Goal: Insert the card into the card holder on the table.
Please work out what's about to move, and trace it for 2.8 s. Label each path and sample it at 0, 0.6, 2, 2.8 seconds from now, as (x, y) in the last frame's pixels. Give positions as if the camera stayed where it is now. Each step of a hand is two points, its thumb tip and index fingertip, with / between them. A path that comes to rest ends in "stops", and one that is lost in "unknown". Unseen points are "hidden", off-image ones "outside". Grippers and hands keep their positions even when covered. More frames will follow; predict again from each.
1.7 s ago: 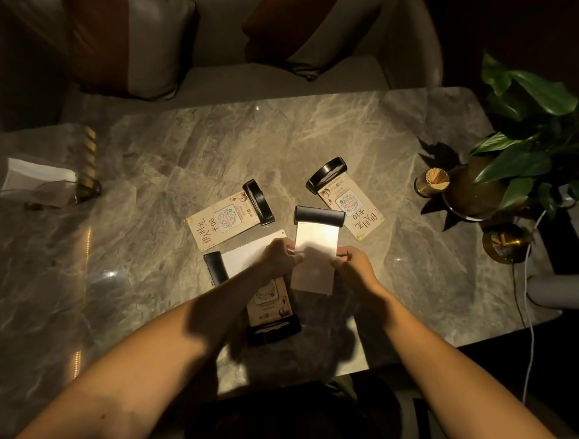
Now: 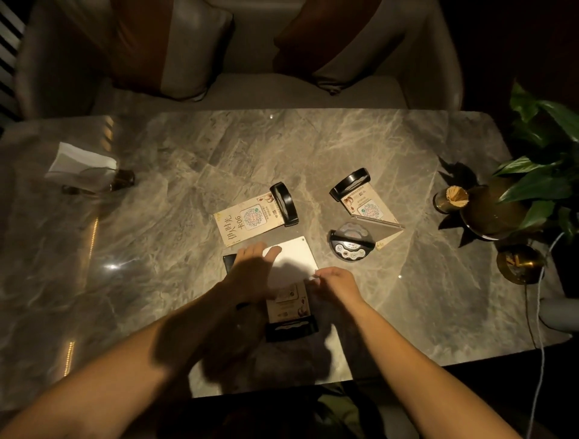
acrylic card holder with black base and dark buttons: (273, 264) (240, 263) (215, 263) (215, 263)
acrylic card holder with black base (card 09): (289, 310) (289, 310) (281, 300) (287, 290)
left hand: (282, 290)/(276, 252) (241, 290)/(248, 244) (236, 319)/(231, 306) (266, 296)/(267, 298)
right hand: (319, 278)/(314, 278) (254, 253)/(250, 239) (275, 271)/(276, 260) (305, 292)/(302, 288)

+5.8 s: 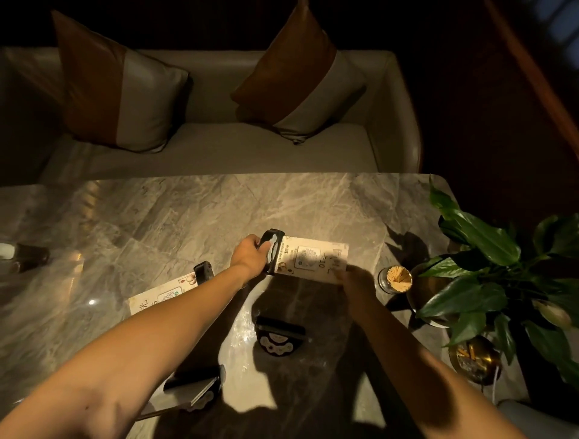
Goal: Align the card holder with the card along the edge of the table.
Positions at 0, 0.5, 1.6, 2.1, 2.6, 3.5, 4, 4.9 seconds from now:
acrylic card holder with black base (card 10): (306, 258) (264, 239) (254, 252) (254, 252) (254, 252) (254, 252) (254, 252) (254, 264)
acrylic card holder with black base (card 06): (170, 291) (170, 291) (170, 291) (179, 300) (186, 304) stops
left hand: (267, 242)/(262, 249) (254, 216)/(254, 211) (142, 293)/(138, 262) unknown
right hand: (336, 271)/(333, 269) (275, 222)/(267, 222) (144, 302)/(145, 254) (176, 316)/(167, 278) (176, 294)/(172, 288) (194, 304)/(195, 300) (245, 318)/(248, 293) (301, 338)/(292, 332)

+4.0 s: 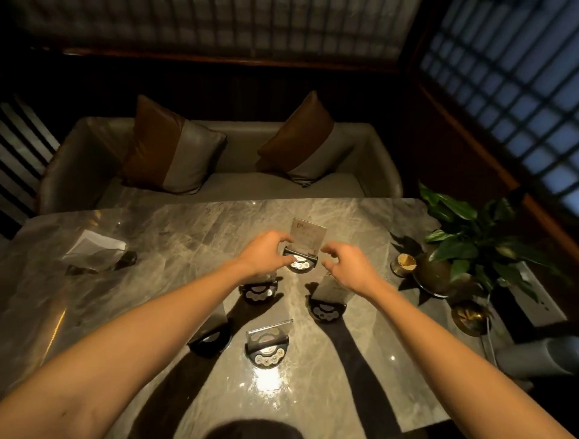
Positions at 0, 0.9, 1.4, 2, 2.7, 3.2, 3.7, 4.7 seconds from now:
acrylic card holder with black base (card 02): (330, 297) (331, 295) (363, 272) (416, 188) (424, 193) (421, 196) (420, 197) (427, 192)
acrylic card holder with black base (card 10): (305, 244) (307, 249) (314, 257) (360, 194) (383, 196) (394, 191) stops
left hand: (293, 257)/(292, 238) (305, 240)/(309, 224) (325, 228)/(324, 228) (375, 162)/(374, 159) (399, 171)/(395, 171) (405, 172)/(403, 171) (407, 174)/(407, 173) (341, 181)/(329, 172)
right hand: (324, 261)/(321, 250) (355, 284)/(347, 282) (389, 256)/(383, 250) (442, 164)/(434, 155) (446, 173)/(439, 172) (441, 177)/(436, 176) (442, 179)/(436, 177) (364, 167)/(369, 144)

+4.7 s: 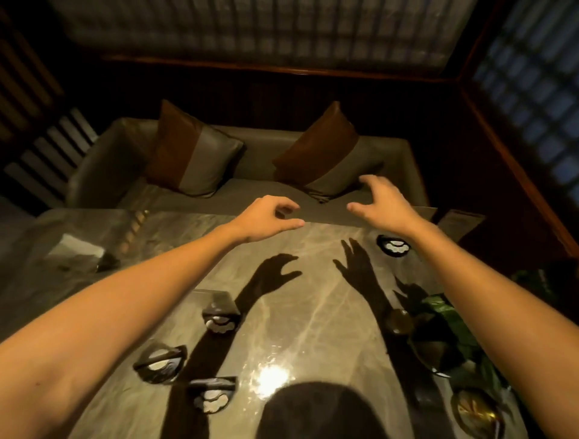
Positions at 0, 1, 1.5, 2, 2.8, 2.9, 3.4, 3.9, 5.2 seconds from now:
acrylic card holder with black base (card 09): (211, 392) (209, 390) (229, 336) (293, 244) (330, 224) (330, 223) (330, 220) stops
acrylic card holder with black base (card 06): (218, 310) (215, 305) (273, 276) (346, 230) (362, 223) stops
left hand: (300, 224)/(295, 209) (186, 388)/(200, 361) (225, 313)/(228, 312) (304, 216)/(305, 211) (341, 201)/(342, 199) (342, 201)/(342, 199) (340, 200)/(339, 198) (332, 196)/(331, 183) (116, 366)/(116, 335)
right hand: (342, 207)/(356, 178) (218, 299)/(212, 292) (282, 252)/(277, 248) (361, 209)/(355, 205) (376, 204)/(372, 203) (376, 204)/(372, 203) (378, 206)/(373, 204) (374, 208)/(374, 192) (140, 359)/(141, 326)

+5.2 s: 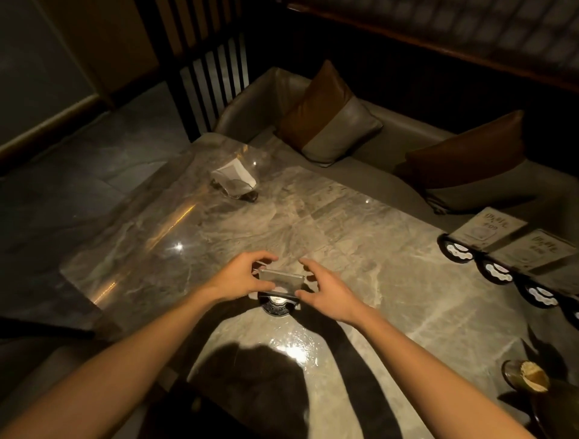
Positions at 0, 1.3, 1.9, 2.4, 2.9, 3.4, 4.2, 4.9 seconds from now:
acrylic card holder with black base (card 02): (572, 303) (572, 303) (572, 303) (572, 303) outside outside outside outside
acrylic card holder with black base and dark buttons: (280, 290) (424, 217) (434, 216) (449, 215) stops
acrylic card holder with black base (card 10): (552, 284) (552, 284) (552, 284) (552, 284) (570, 284) outside outside outside
left hand: (275, 287)/(280, 261) (434, 195)/(435, 193) (447, 199)/(442, 186) outside outside outside outside outside
right hand: (295, 291)/(297, 262) (464, 204)/(457, 203) (479, 206)/(475, 200) outside outside outside outside outside

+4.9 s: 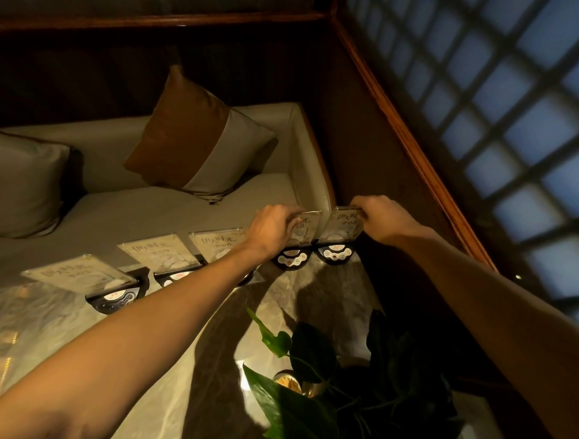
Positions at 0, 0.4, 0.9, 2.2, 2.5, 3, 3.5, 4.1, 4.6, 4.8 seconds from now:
acrylic card holder with black base (card 02): (340, 234) (338, 235) (351, 225) stops
acrylic card holder with black base and dark buttons: (92, 281) (92, 281) (92, 281) (92, 281) (92, 281) (92, 281) (92, 281) (85, 286) (81, 277) (91, 274)
acrylic card holder with black base (card 09): (166, 258) (166, 258) (166, 258) (168, 264) (167, 264) (182, 258) (181, 258) (174, 267) stops
left hand: (299, 218)/(305, 210) (292, 224)/(294, 197) (202, 238)/(209, 230) (143, 249)/(149, 238) (145, 243)/(150, 237) (162, 240)/(167, 236) (158, 243)/(164, 227) (56, 283)/(67, 264) (66, 261)/(71, 254) (74, 258)/(81, 251)
right hand: (360, 220)/(350, 212) (348, 213)/(342, 189) (232, 231)/(229, 225) (179, 244)/(182, 233) (173, 234)/(176, 237) (188, 233)/(189, 236) (186, 233)/(185, 237) (90, 260)/(94, 247) (94, 249)/(98, 251) (106, 245)/(109, 246)

